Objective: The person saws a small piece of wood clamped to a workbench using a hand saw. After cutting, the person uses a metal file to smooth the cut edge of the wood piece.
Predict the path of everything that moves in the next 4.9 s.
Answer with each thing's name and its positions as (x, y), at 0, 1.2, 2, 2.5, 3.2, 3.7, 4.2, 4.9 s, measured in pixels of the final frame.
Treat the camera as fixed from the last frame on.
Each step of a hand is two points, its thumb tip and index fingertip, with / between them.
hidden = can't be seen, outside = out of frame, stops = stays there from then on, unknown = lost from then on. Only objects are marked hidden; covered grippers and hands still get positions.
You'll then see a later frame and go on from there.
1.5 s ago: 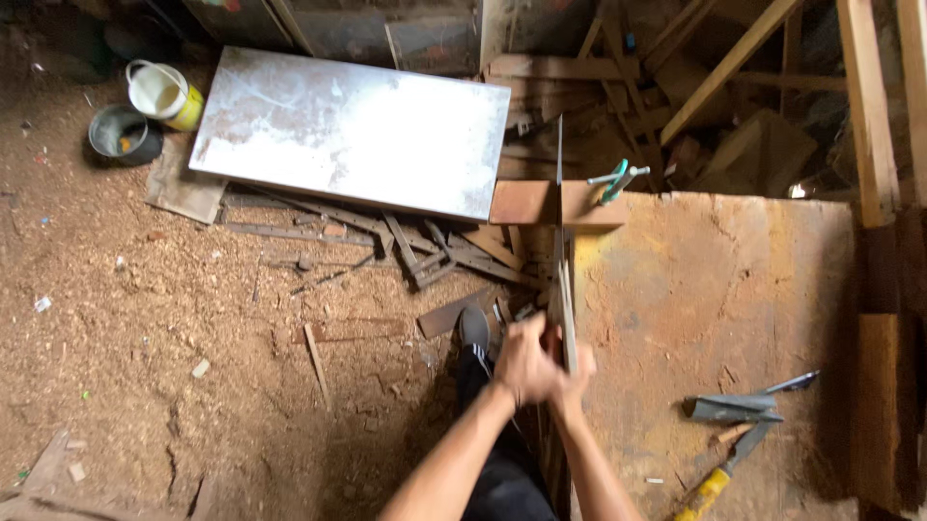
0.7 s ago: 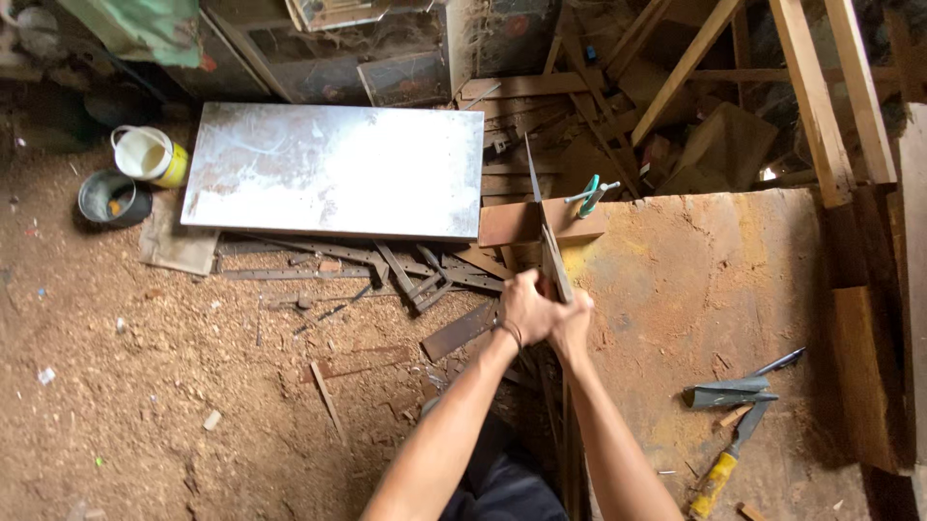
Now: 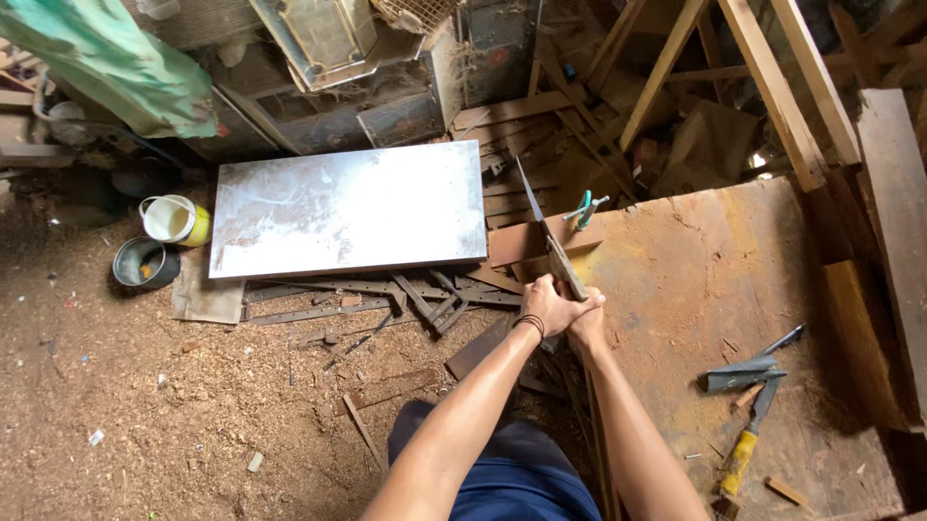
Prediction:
hand saw with wooden handle: (549, 239) (549, 240) (537, 201) (567, 273) (588, 336) (551, 271) (553, 264) (557, 261)
left hand: (599, 299)/(563, 297) (598, 283)/(567, 303) (571, 241)/(549, 249) (619, 305)/(600, 326) (656, 419)/(611, 417) (587, 335)/(548, 344) (597, 305)/(569, 327) (585, 299)/(572, 316)
right hand: (558, 294)/(558, 303) (575, 294)/(568, 306) (540, 250)/(548, 261) (593, 320)/(583, 322) (606, 395)/(600, 405) (566, 340)/(564, 336) (576, 308)/(560, 306) (580, 310)/(574, 310)

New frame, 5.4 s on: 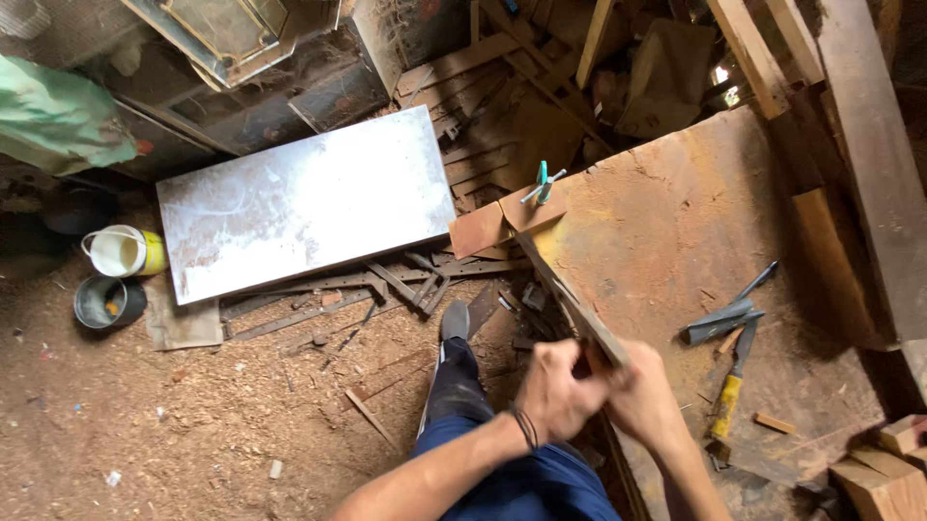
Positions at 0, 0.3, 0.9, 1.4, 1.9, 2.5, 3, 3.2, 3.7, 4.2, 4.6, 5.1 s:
hand saw with wooden handle: (562, 297) (514, 218) (515, 247) (554, 362) (525, 285) (528, 278) (508, 228) (523, 270) (513, 236) (517, 244) (563, 329) (531, 262)
left hand: (626, 380)/(573, 389) (530, 248)/(516, 275) (469, 283)/(478, 274) (467, 260)/(468, 211) (463, 264)/(466, 213) (471, 260)/(471, 213) (465, 259)/(471, 211) (471, 263)/(469, 213) (471, 268)/(472, 217) (470, 263)/(471, 220) stops
right hand: (592, 359)/(591, 357) (526, 251)/(520, 261) (530, 330)/(536, 331) (571, 432)/(577, 445) (546, 367)/(544, 371) (542, 345)/(545, 358) (525, 293)/(521, 308) (549, 354)/(550, 363) (535, 303)/(536, 322) (532, 307)/(543, 329) (590, 404)/(599, 428) (567, 299)/(555, 318)

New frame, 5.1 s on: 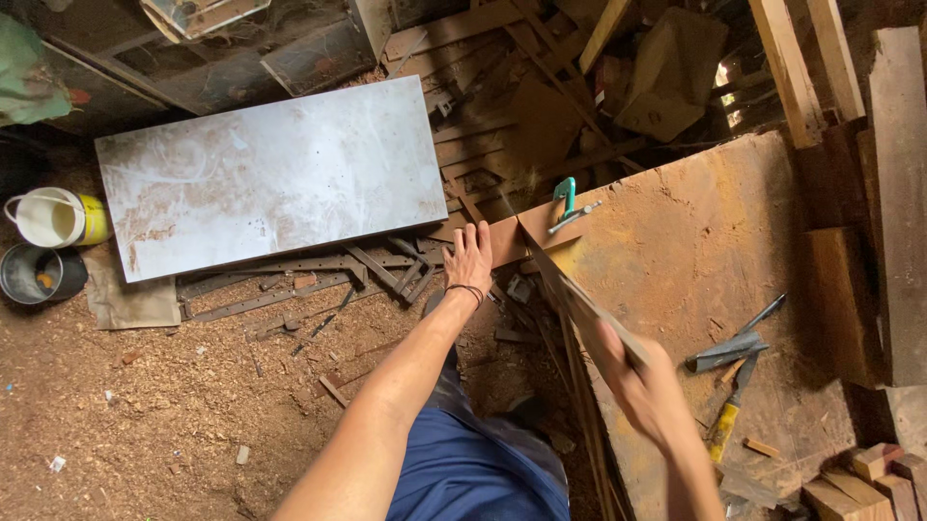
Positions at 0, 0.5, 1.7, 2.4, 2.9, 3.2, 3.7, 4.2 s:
hand saw with wooden handle: (565, 289) (547, 258) (532, 240) (535, 246) (566, 288) (522, 236) (535, 261) (541, 290)
left hand: (477, 268)/(480, 224) (490, 275)/(480, 225) (550, 212)/(537, 210) (590, 228)/(596, 185) (476, 244)/(471, 210) (485, 271)/(486, 215) (487, 276)/(486, 215) (481, 278)/(487, 215)
right hand: (606, 335)/(587, 349) (575, 278)/(567, 286) (532, 275)/(540, 272) (538, 287)/(540, 281) (584, 355)/(577, 372) (532, 296)/(539, 317) (543, 327)/(546, 350) (560, 360)/(570, 377)

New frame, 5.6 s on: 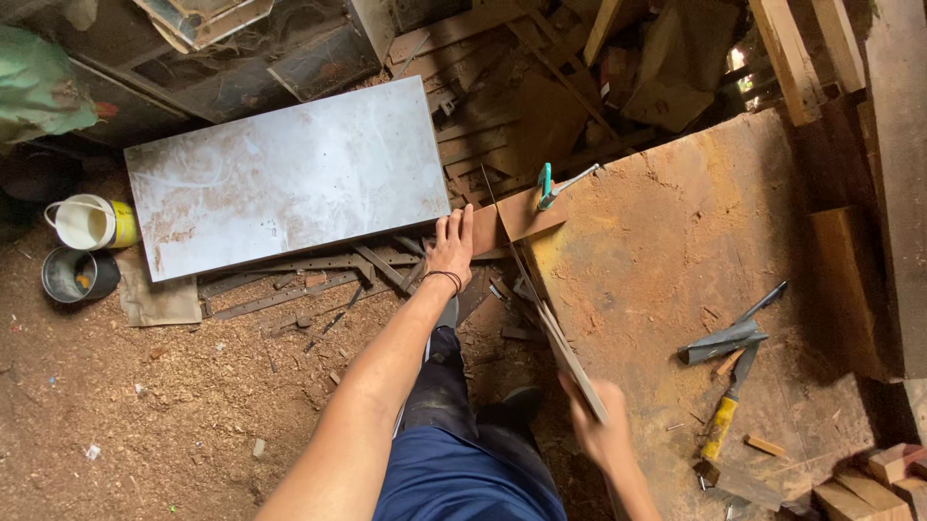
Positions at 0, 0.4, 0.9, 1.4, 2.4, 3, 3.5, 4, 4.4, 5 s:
hand saw with wooden handle: (540, 304) (518, 250) (507, 231) (502, 217) (524, 243) (514, 229) (488, 203) (496, 209) (500, 213) (533, 245)
right hand: (565, 380)/(580, 405) (541, 318)/(543, 329) (528, 291)/(531, 295) (514, 245)/(524, 274) (538, 260)/(537, 296) (518, 221)/(510, 244) (495, 215)/(501, 222) (486, 221)/(500, 245) (489, 223)/(491, 269) (531, 264)/(534, 296)

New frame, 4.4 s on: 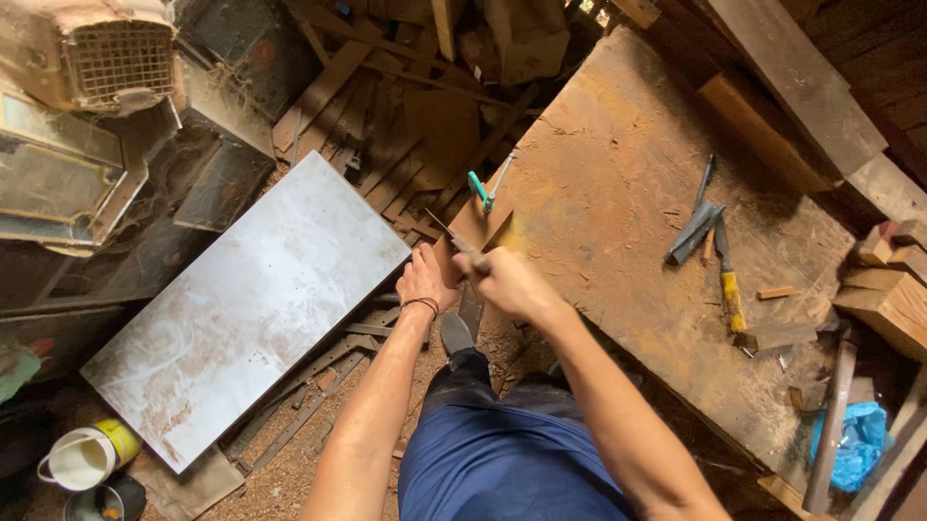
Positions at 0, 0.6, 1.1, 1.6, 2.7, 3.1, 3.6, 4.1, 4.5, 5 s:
hand saw with wooden handle: (458, 243) (503, 256) (508, 250) (491, 248) (488, 253) (465, 247) (499, 251) (510, 266) (513, 253) (504, 251)
right hand: (455, 258)/(481, 293) (513, 274)/(531, 296) (513, 261)/(511, 265) (489, 259)/(487, 257) (491, 267)/(491, 280) (457, 255)/(480, 268) (510, 265)/(520, 284) (518, 277)/(543, 301) (525, 264)/(537, 284) (505, 263)/(506, 268)

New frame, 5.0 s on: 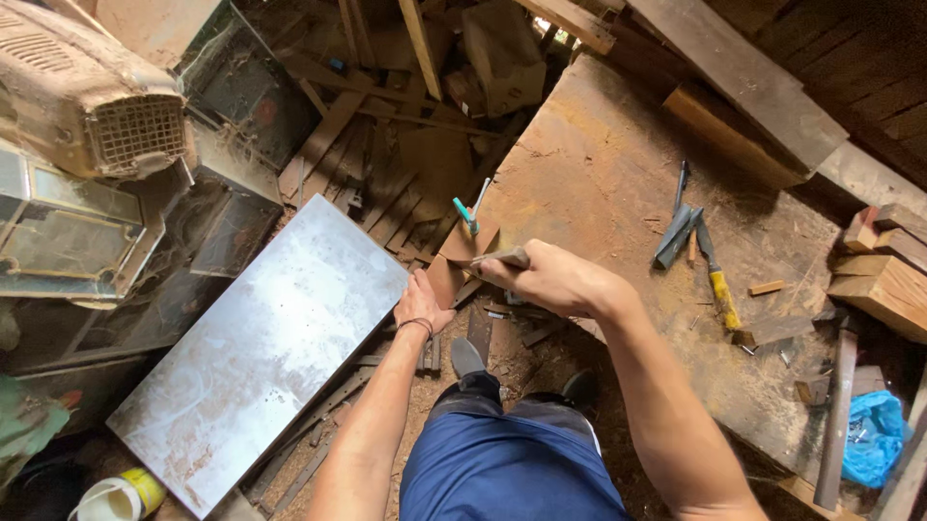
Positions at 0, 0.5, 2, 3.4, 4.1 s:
hand saw with wooden handle: (490, 260) (473, 260) (439, 244) (441, 224) (433, 234)
right hand: (490, 272)/(494, 278) (467, 268)/(464, 265) (448, 246)/(462, 242) (457, 223)/(477, 230) (439, 223)/(458, 232)

